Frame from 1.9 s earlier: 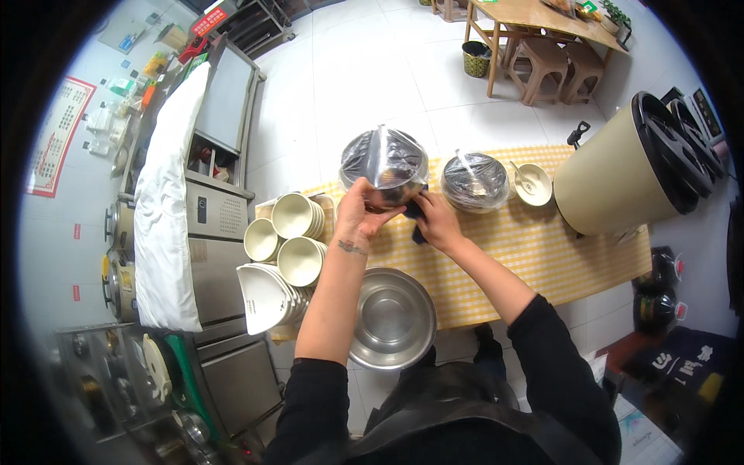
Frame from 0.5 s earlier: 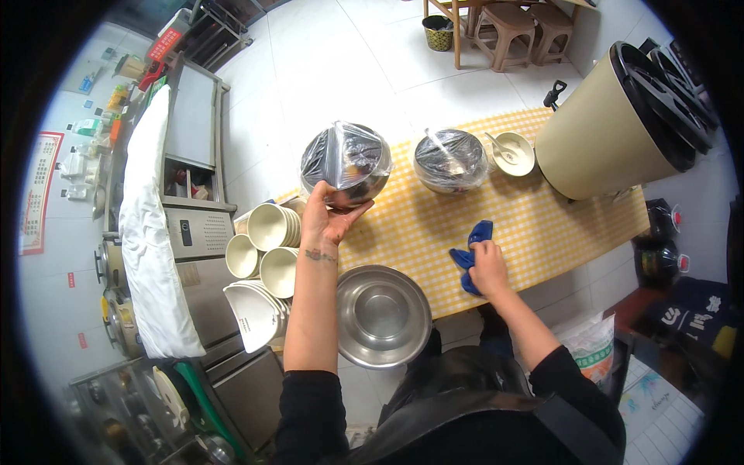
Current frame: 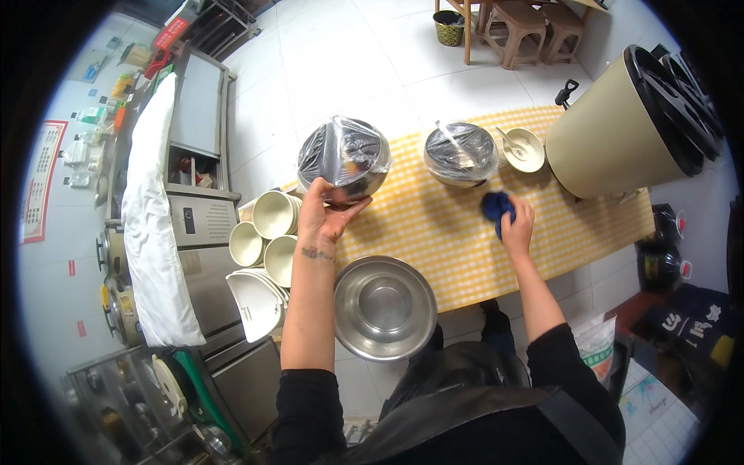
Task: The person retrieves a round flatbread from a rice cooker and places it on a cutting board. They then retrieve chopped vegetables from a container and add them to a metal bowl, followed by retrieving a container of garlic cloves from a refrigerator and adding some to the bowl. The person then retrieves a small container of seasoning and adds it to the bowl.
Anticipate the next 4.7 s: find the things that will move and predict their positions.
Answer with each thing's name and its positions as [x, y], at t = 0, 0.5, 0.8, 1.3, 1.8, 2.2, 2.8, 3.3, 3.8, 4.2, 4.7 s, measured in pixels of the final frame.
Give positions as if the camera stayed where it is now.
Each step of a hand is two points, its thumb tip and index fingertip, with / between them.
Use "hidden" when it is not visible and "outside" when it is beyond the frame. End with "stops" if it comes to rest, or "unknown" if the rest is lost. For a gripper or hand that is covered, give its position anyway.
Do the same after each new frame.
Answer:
steel bowl of red chili oil: [344, 163] [331, 164] [335, 167] [365, 160] [385, 175] stops
blue cleaning cloth: [498, 210] [411, 194] [409, 214] [404, 247] [484, 276] [491, 274] stops
clear plastic bowl cover: [344, 150] [331, 151] [335, 155] [365, 149] [384, 166] [385, 167] [387, 169] [388, 168] [395, 168] [388, 153] [390, 148]
clear plastic bowl cover: [460, 151] [460, 151] [460, 151] [460, 151] [460, 151] [460, 149] [443, 139] [355, 78] [444, 159] [444, 262] [429, 244]
left hand: [332, 183]/[341, 179] [321, 183]/[333, 177] [324, 185]/[334, 178] [357, 176]/[365, 172] [380, 188]/[384, 186] [379, 189]/[387, 189] [383, 192]/[364, 193] [372, 181]/[367, 184] [379, 192]/[378, 176] [362, 139]/[358, 139] [351, 100]/[347, 101]
right hand: [503, 216]/[509, 197] [420, 201]/[425, 180] [381, 178]/[370, 161] [421, 243]/[406, 245] [492, 260]/[486, 259] [490, 161]/[490, 175] [446, 101]/[447, 107] [349, 54]/[352, 58] [471, 165]/[474, 167] [478, 263]/[484, 265] [453, 228]/[457, 226]

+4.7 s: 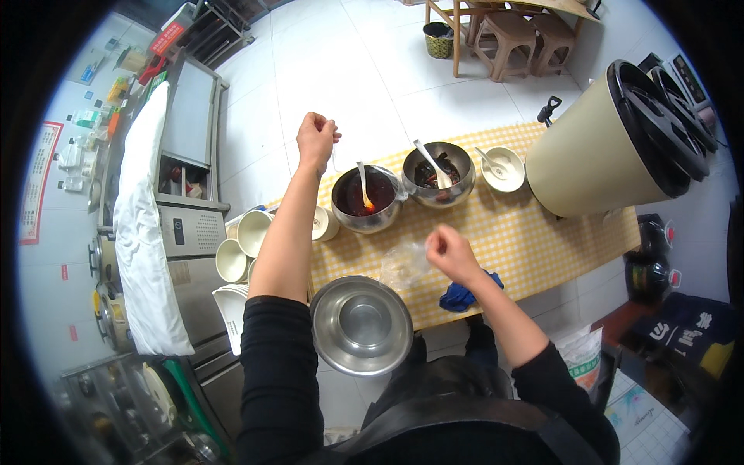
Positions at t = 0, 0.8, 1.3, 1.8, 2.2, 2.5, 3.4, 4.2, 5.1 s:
clear plastic bowl cover: [370, 169] [314, 145] [279, 133] [353, 395] [435, 413] [440, 407] [344, 310] hidden hidden
clear plastic bowl cover: [405, 265] [386, 170] [351, 122] [398, 251] [386, 227] [393, 220] [439, 352] [400, 396] outside
left hand: [332, 121]/[328, 123] [350, 138]/[335, 121] [252, 132]/[259, 138] [319, 386]/[329, 385] [414, 414]/[418, 412] [423, 411]/[419, 407] [342, 315]/[343, 316] [388, 369]/[398, 360] outside
right hand: [429, 249]/[433, 247] [352, 117]/[352, 116] [376, 92]/[365, 89] [387, 210]/[390, 241] [373, 199]/[379, 210] [380, 189]/[386, 198] [462, 346]/[466, 347] [403, 386]/[402, 385] outside

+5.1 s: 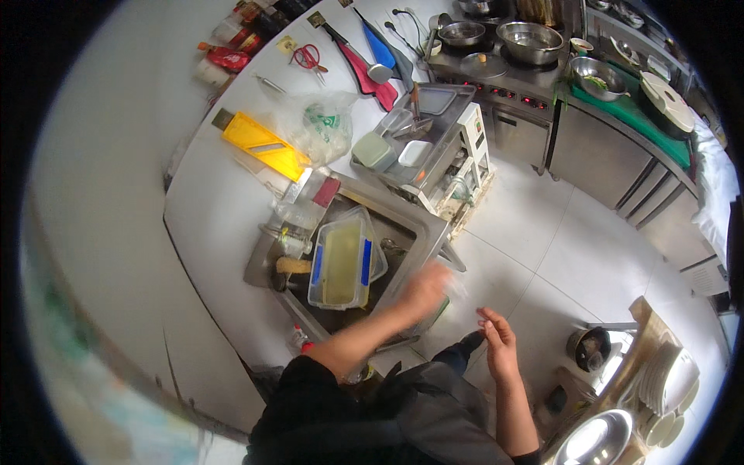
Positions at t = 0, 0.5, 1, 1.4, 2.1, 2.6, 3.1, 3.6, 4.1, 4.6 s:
left hand: [434, 279]/[439, 268] [293, 154]/[289, 152] [292, 143]/[287, 144] [339, 121]/[326, 109] [507, 315]/[514, 302] [498, 313]/[504, 305] [504, 311]/[511, 304] [507, 316]/[512, 311] [543, 339]/[547, 336] [539, 397]/[540, 390]
right hand: [490, 325]/[487, 316] [508, 360]/[507, 360] [504, 374]/[504, 373] [574, 357]/[577, 357] [589, 358]/[589, 360] [573, 356]/[575, 357] [580, 360]/[586, 358] [563, 366]/[571, 366] [509, 455]/[513, 455] outside

